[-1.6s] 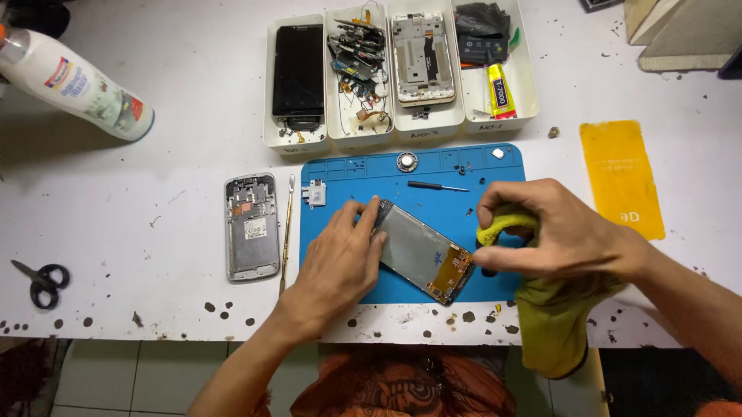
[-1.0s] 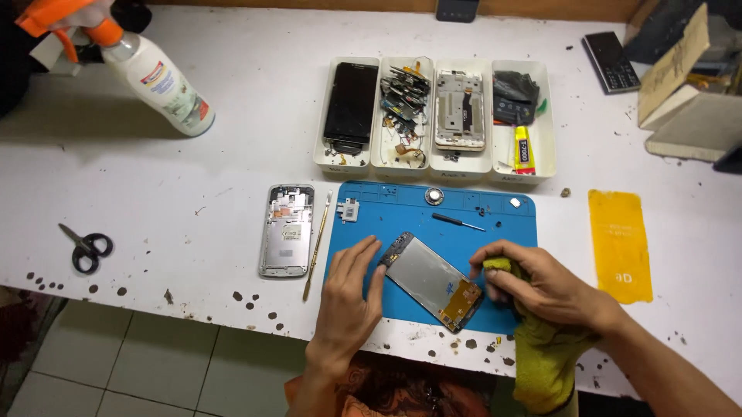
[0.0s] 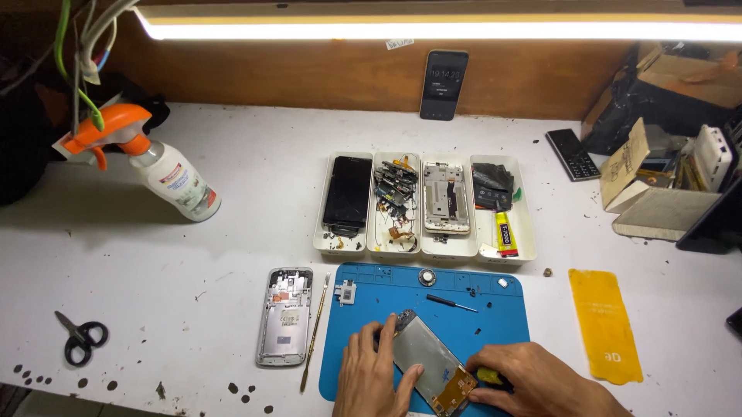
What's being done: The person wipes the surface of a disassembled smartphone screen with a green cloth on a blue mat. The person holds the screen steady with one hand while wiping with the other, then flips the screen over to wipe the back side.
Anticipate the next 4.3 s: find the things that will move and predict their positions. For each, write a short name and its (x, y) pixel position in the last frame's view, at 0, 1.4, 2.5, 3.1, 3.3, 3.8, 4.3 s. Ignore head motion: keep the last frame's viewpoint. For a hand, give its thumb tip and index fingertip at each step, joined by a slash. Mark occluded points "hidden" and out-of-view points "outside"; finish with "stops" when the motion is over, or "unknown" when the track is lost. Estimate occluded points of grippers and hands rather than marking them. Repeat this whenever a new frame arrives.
disassembled smartphone screen: (431, 364) (404, 344) stops
green cloth: (492, 378) (529, 410) (510, 406) (518, 400) (517, 398) (525, 409) (525, 410)
left hand: (422, 364)/(393, 315) (394, 378)/(407, 342) (396, 374)/(404, 339) (397, 371)/(408, 336) stops
right hand: (470, 397)/(464, 374) (470, 366)/(461, 347) (444, 359)/(437, 342) (453, 346)/(448, 327) (449, 349)/(442, 334) (450, 377)/(436, 360) (448, 373)/(435, 357)

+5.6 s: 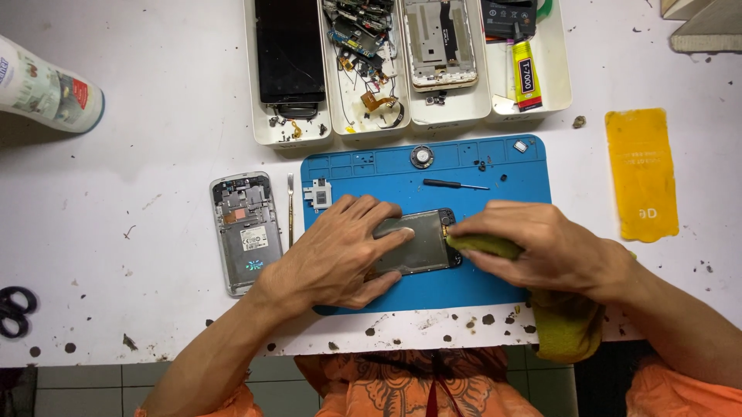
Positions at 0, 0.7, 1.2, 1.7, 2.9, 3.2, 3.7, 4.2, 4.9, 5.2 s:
green cloth: (561, 303) (560, 304) (564, 311) (562, 306) (563, 307) (565, 310) (562, 312) (564, 318) (559, 294) (562, 296)
right hand: (465, 257)/(448, 232) (457, 247)/(444, 227) (465, 281)/(445, 269) (461, 267)/(443, 252) (461, 266)/(445, 248) (469, 285)/(447, 271) (448, 262)/(437, 240) (450, 285)/(439, 285) (479, 241)/(469, 213) (468, 247)/(460, 228)

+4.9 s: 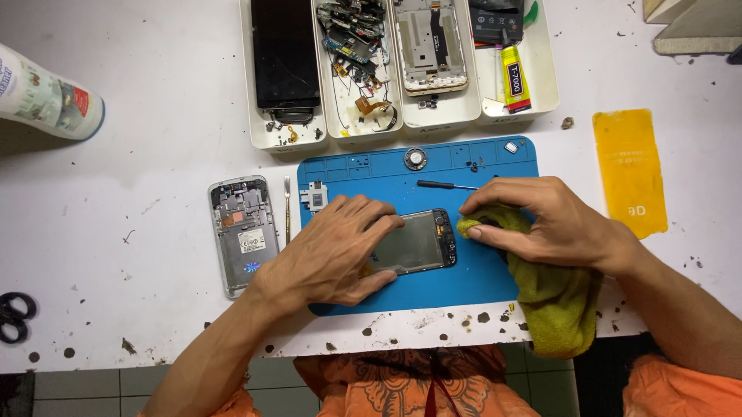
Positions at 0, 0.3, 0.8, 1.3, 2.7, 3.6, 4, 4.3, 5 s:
green cloth: (550, 287) (552, 290) (551, 294) (553, 300) (551, 298) (552, 298) (552, 299) (551, 296) (555, 304)
right hand: (471, 238)/(461, 211) (461, 244)/(453, 226) (463, 247)/(452, 229) (480, 241)/(449, 233) (460, 244)/(453, 229) (459, 247)/(450, 235) (454, 245)/(443, 233) (458, 242)/(450, 232) (450, 257)/(442, 243)

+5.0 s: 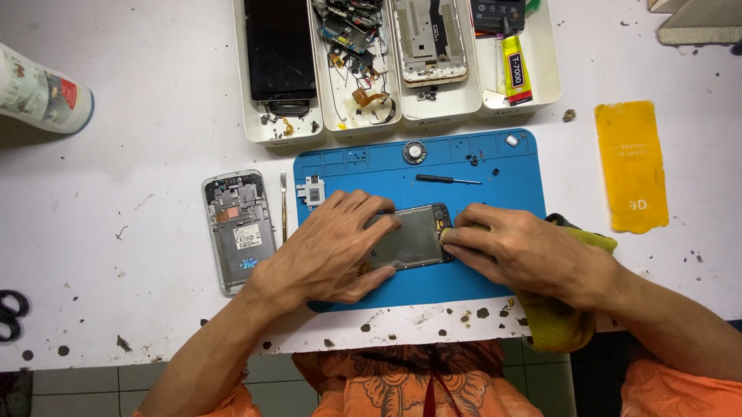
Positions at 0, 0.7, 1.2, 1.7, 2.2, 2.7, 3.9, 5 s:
green cloth: (556, 301) (557, 304) (559, 307) (557, 305) (556, 302) (558, 299) (559, 321) (554, 312)
right hand: (450, 254)/(442, 240) (452, 257)/(446, 246) (461, 257)/(438, 249) (451, 258)/(440, 242) (450, 251)/(443, 235) (463, 257)/(454, 247) (449, 275)/(445, 267) (448, 228)/(435, 223)

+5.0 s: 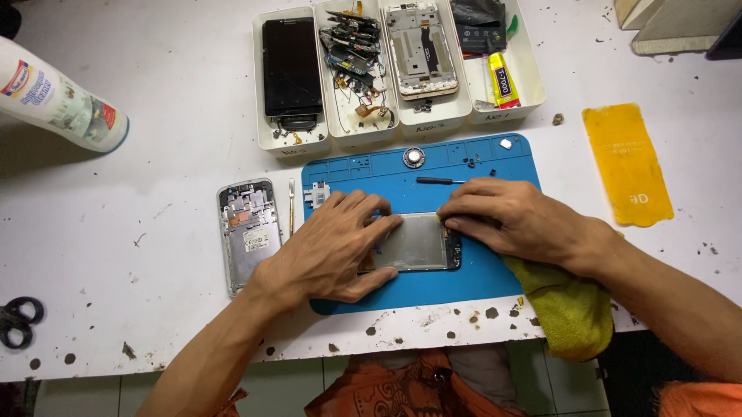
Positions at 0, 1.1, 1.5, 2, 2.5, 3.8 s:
green cloth: (561, 294) (566, 293) (567, 290) (560, 283) (556, 261) (553, 287)
left hand: (394, 273)/(395, 231) (428, 267)/(443, 226) (429, 266)/(444, 227) (430, 268)/(438, 226) stops
right hand: (447, 218)/(434, 214) (455, 217)/(447, 210) (458, 224)/(447, 221) (456, 224)/(449, 211) (482, 193)/(470, 188) (462, 219)/(439, 214)

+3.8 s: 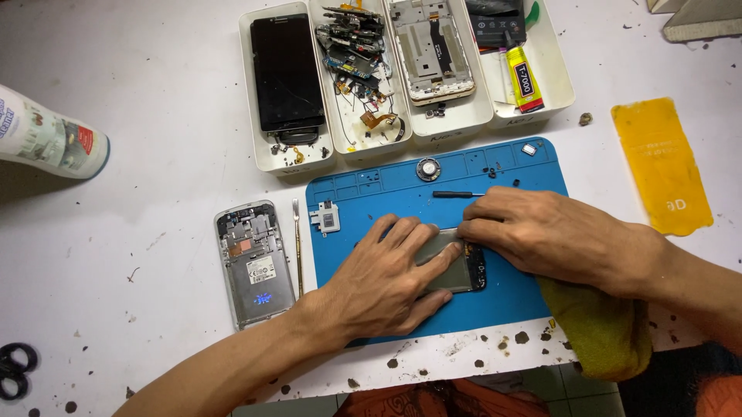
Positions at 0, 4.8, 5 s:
green cloth: (594, 313) (638, 339) (638, 341)
right hand: (486, 235)/(460, 230) (478, 249)/(478, 241) (478, 252)/(478, 241)

